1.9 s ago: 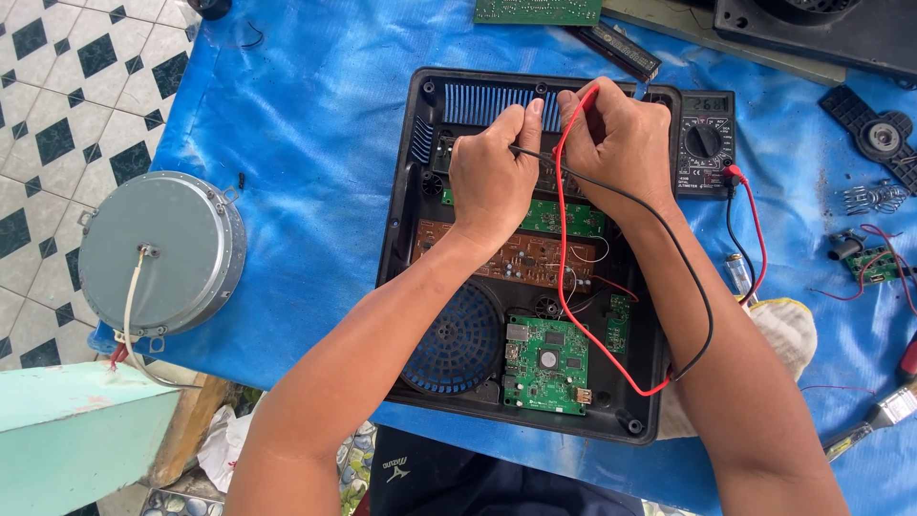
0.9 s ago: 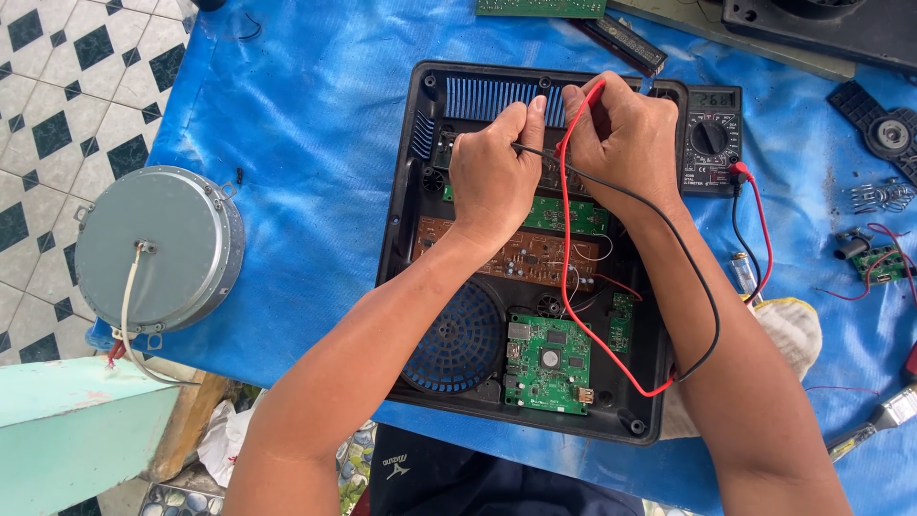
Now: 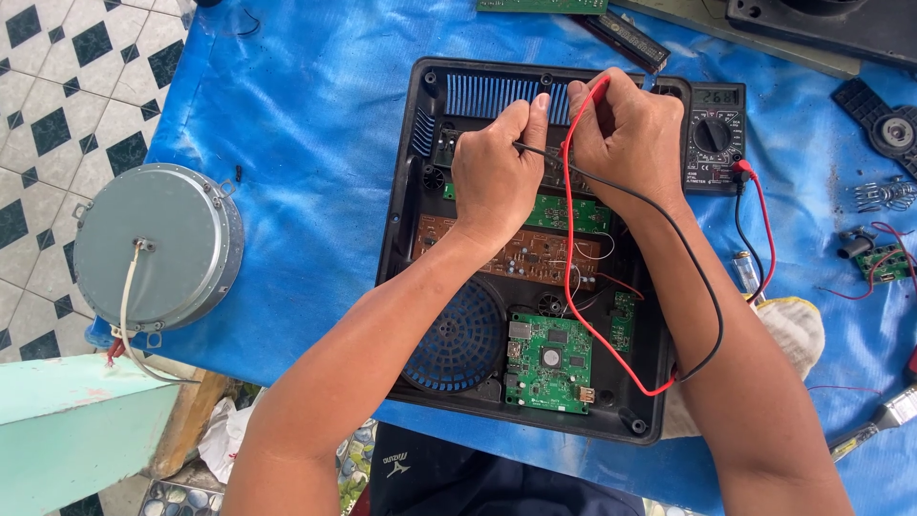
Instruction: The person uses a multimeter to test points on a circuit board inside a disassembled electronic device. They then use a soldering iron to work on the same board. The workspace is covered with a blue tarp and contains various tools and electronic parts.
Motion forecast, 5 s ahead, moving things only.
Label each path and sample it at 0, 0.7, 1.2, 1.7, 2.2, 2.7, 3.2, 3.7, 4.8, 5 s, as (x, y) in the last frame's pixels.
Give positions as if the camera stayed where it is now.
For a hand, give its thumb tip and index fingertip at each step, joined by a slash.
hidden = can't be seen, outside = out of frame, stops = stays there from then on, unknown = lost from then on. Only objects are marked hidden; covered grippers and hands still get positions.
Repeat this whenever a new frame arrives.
black multimeter probe: (519, 143) (521, 146) (518, 147) (523, 152) (527, 156) (528, 157) (529, 157) (537, 161) (526, 154) (525, 153)
left hand: (545, 105)/(524, 153) (545, 106)/(524, 155) (543, 107)/(520, 156) (545, 116)/(531, 161) (548, 119)/(529, 161) (551, 120)/(532, 163) (553, 119)/(537, 161) (561, 124)/(540, 163) (553, 110)/(533, 155) (551, 110)/(532, 156)
right hand: (574, 85)/(591, 125) (573, 85)/(590, 125) (579, 81)/(587, 117) (589, 79)/(612, 125) stops

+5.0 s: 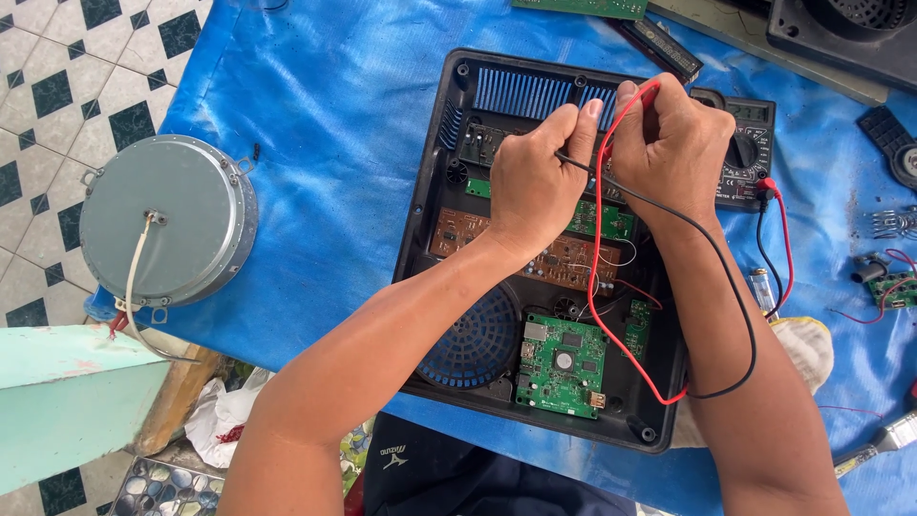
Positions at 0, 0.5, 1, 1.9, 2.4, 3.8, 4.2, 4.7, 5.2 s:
red multimeter probe: (633, 109) (612, 118) (613, 118) (657, 104) (652, 102) (661, 101) (661, 101) (681, 93) (650, 116)
black multimeter probe: (562, 153) (555, 154) (553, 153) (567, 175) (577, 187) (574, 190) (571, 187) (542, 152) (544, 149)
left hand: (594, 112)/(568, 158) (582, 121)/(558, 169) (580, 118)/(558, 166) (602, 137)/(574, 176) (606, 154)/(584, 184) (610, 156)/(588, 191) (604, 152)/(582, 190) (578, 105)/(558, 154) (576, 110)/(553, 152)
right hand: (629, 84)/(642, 132) (602, 100)/(620, 144) (604, 98)/(620, 141) (652, 79)/(666, 133) (653, 89)/(665, 143) (659, 89)/(667, 133) (660, 89)/(668, 135) (683, 65)/(684, 117) (673, 60)/(671, 110)

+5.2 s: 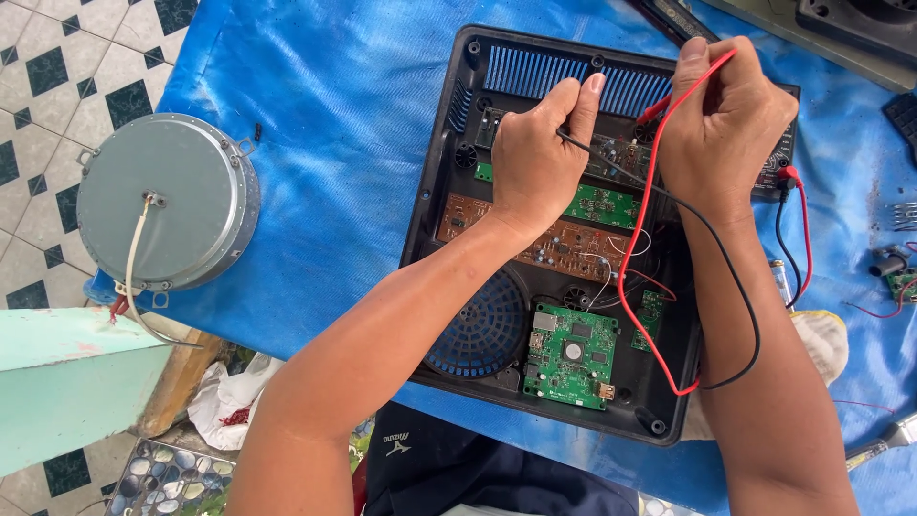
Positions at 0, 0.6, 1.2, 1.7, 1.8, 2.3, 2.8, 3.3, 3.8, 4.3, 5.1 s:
red multimeter probe: (673, 99) (647, 97) (641, 103) (649, 101) (658, 97) (722, 121) (704, 128) (689, 132) (681, 133) stops
black multimeter probe: (562, 132) (555, 124) (555, 126) (552, 125) (550, 124) (599, 157) (613, 173) (591, 162) stops
left hand: (598, 91)/(571, 135) (586, 80)/(560, 129) (586, 84)/(561, 132) (582, 83)/(560, 133) (583, 81)/(558, 131) (651, 114)/(610, 168) (656, 134)/(620, 179) (630, 122)/(598, 169) (631, 126)/(602, 170) stops
right hand: (701, 39)/(696, 93) (654, 55)/(655, 96) (643, 61)/(648, 105) (662, 53)/(658, 99) (674, 47)/(664, 88) (726, 85)/(719, 118) (705, 102)/(705, 130) (680, 108)/(684, 134) (673, 113)/(677, 139) stops

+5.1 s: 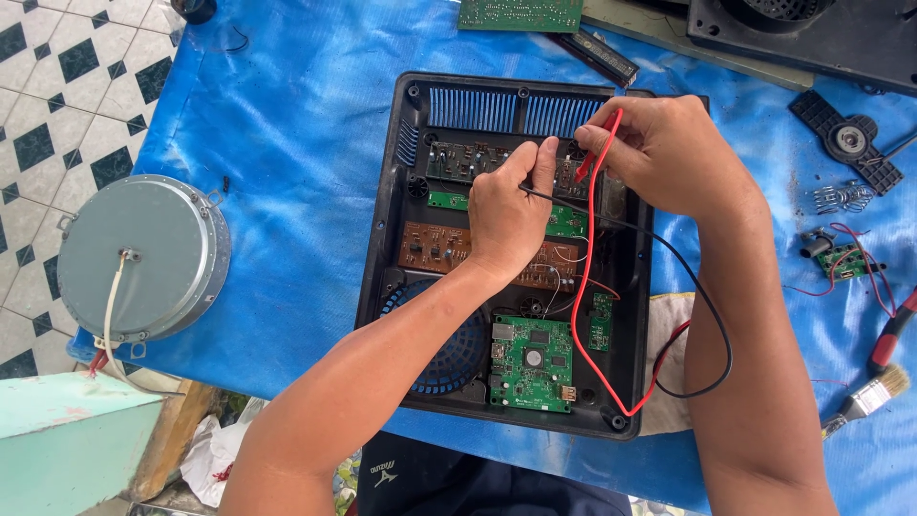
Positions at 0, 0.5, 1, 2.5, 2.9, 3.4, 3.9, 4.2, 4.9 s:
red multimeter probe: (593, 149) (601, 148) (598, 152) (616, 133) (617, 128) (606, 127) (613, 118) (654, 104) (689, 147)
black multimeter probe: (524, 185) (525, 184) (530, 185) (512, 175) (496, 163) (477, 154) (472, 152) (474, 151) (498, 161)
left hand: (550, 149)/(533, 190) (550, 146)/(535, 190) (554, 148)/(538, 190) (537, 133)/(519, 180) (523, 120)/(511, 169) (502, 107)/(499, 158) (494, 103)/(480, 159) (496, 101)/(479, 159) (505, 108)/(497, 166)
right hand: (582, 134)/(591, 156) (593, 131)/(603, 155) (589, 132)/(601, 158) (608, 112)/(612, 136) (610, 106)/(615, 125) (604, 103)/(608, 123) (608, 96)/(613, 121) (650, 77)/(648, 95) (683, 126)/(690, 146)

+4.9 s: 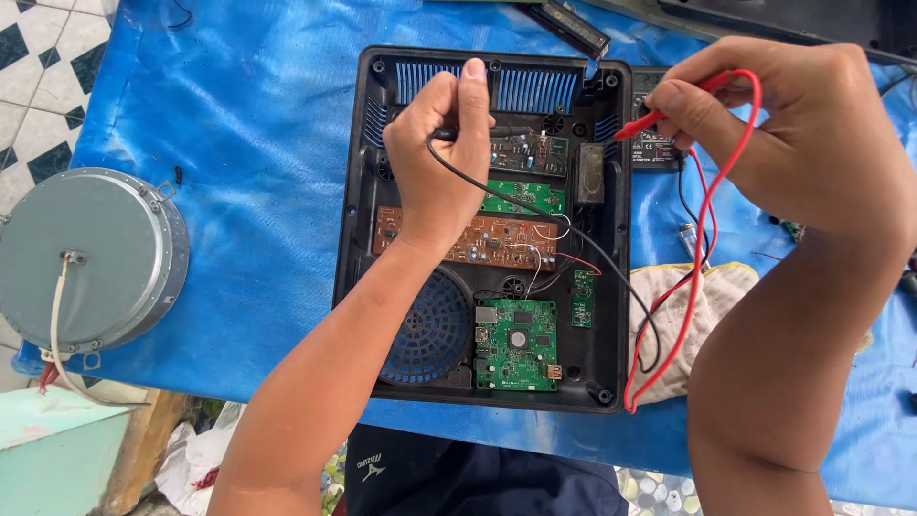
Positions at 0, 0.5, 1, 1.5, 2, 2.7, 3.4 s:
red multimeter probe: (665, 110) (635, 199) (621, 356) (824, 261) (770, 258) (717, 264) (717, 264)
black multimeter probe: (470, 133) (481, 217) (560, 358) (786, 268) (756, 268) (703, 276) (703, 276)
left hand: (475, 74)/(470, 139) (511, 169)/(505, 222) (582, 355)/(563, 352) (346, 337)/(351, 341) (300, 324)/(324, 317) (303, 320)/(332, 319) (300, 313)/(329, 321)
right hand: (659, 89)/(665, 110) (666, 210)/(619, 188) (592, 351)/(582, 329) (805, 282)/(790, 261) (793, 297)/(760, 237) (543, 344)/(511, 318) (503, 310)/(460, 311)

